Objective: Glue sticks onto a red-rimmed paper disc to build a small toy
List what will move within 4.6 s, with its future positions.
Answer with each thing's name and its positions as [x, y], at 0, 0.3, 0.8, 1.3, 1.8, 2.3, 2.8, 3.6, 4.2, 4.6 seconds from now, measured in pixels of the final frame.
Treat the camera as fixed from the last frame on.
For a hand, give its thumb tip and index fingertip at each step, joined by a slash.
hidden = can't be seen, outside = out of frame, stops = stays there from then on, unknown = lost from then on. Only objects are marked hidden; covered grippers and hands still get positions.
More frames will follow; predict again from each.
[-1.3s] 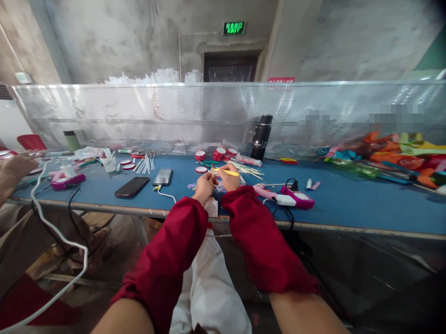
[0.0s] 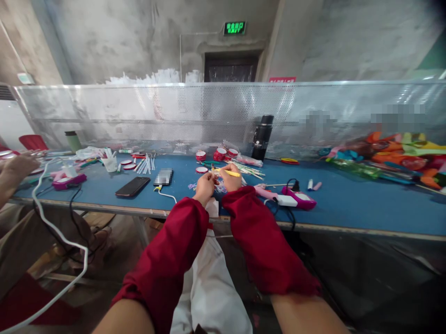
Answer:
yellow marker: [232, 173] [235, 170] [240, 157] [242, 169] [250, 164] [240, 179] [235, 184] stops
left hand: [218, 174]/[217, 176] [209, 172]/[213, 175] [212, 175]/[216, 176] [217, 180]/[222, 180] [218, 179]/[222, 180] [220, 177]/[221, 182] [218, 176]/[219, 182] [221, 179]/[222, 184] stops
right hand: [220, 164]/[222, 169] [228, 161]/[228, 166] [230, 157]/[236, 155] [240, 174]/[238, 167] [249, 169]/[241, 164] [237, 183]/[232, 171] [251, 167]/[250, 169] [246, 174]/[245, 176] stops

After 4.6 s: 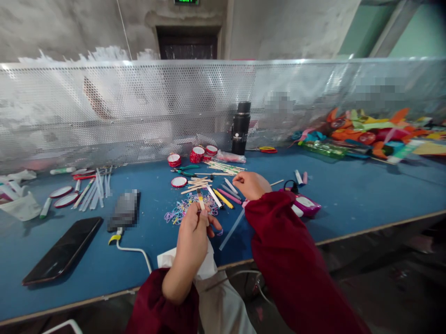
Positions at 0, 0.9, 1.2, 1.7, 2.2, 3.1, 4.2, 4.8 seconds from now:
flat wooden craft stick: [201, 202] [201, 201] [202, 201] [203, 202] [202, 201] [204, 201] [204, 201] [194, 194]
pale grey marker: [231, 186] [231, 186] [231, 186] [231, 186] [231, 186] [230, 184] [224, 165] [209, 195]
left hand: [207, 207]/[209, 214] [206, 207]/[210, 213] [206, 207]/[210, 214] [206, 207]/[209, 214] [206, 207]/[210, 214] [207, 208]/[212, 214] [207, 206]/[210, 216] [203, 196]/[203, 203]
right hand: [235, 181]/[233, 183] [234, 182]/[233, 185] [235, 183]/[234, 186] [231, 186]/[231, 188] [232, 185]/[232, 188] [233, 188]/[239, 186] [230, 166]/[227, 169] [199, 193]/[196, 191]

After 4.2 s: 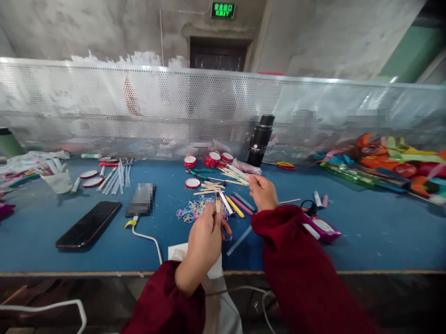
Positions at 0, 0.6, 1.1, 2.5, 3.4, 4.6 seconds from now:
flat wooden craft stick: [218, 205] [211, 196] [208, 198] [201, 195] [210, 201] [205, 198]
pale grey marker: [240, 173] [224, 200] [233, 219] [244, 214] hidden [352, 233]
left hand: [221, 211]/[223, 221] [220, 199]/[218, 206] [215, 205]/[216, 206] [210, 201]/[209, 203] [218, 210]/[217, 212] [214, 204]/[211, 204]
right hand: [247, 176]/[243, 178] [216, 197]/[211, 194] [224, 214]/[218, 217] [241, 214]/[233, 206] [286, 182]/[294, 178] [301, 239]/[312, 238]

